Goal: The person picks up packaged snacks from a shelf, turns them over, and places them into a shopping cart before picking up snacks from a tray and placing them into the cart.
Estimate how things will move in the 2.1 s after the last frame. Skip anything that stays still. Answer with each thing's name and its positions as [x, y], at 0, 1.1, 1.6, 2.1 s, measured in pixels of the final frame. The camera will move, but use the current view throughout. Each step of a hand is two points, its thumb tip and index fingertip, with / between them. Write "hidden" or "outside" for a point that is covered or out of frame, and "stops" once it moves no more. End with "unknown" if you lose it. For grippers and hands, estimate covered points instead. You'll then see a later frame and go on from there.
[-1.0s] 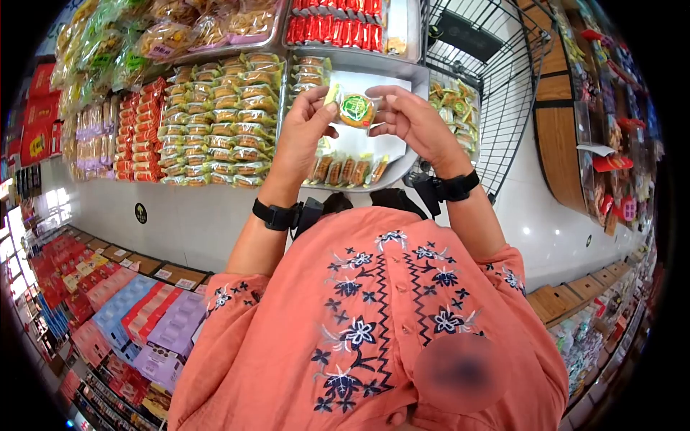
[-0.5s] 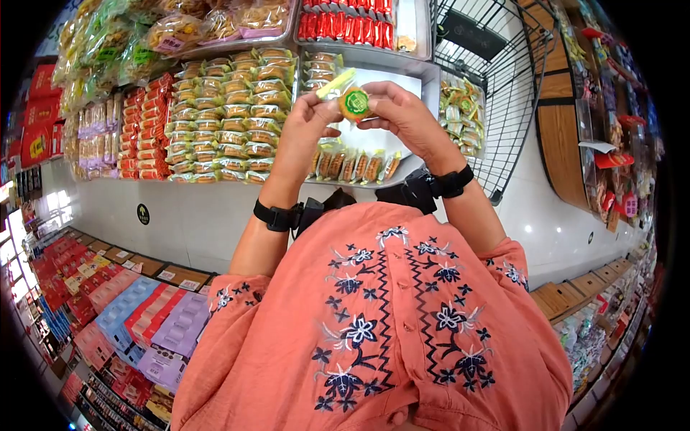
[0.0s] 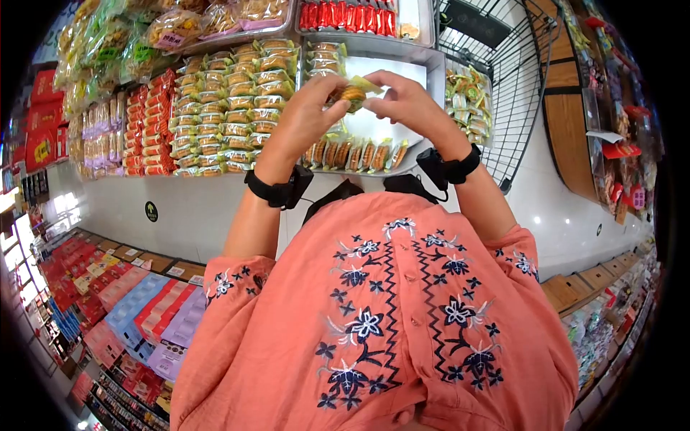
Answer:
wrapped round pastry with green label: [353, 96] [347, 107] [358, 105] [352, 117]
left hand: [347, 103]/[345, 85] [336, 126]/[330, 118] [328, 118]/[333, 108] [322, 112]/[325, 102]
right hand: [367, 106]/[362, 83] [353, 99]/[342, 107] [370, 99]/[362, 102] [363, 123]/[361, 109]

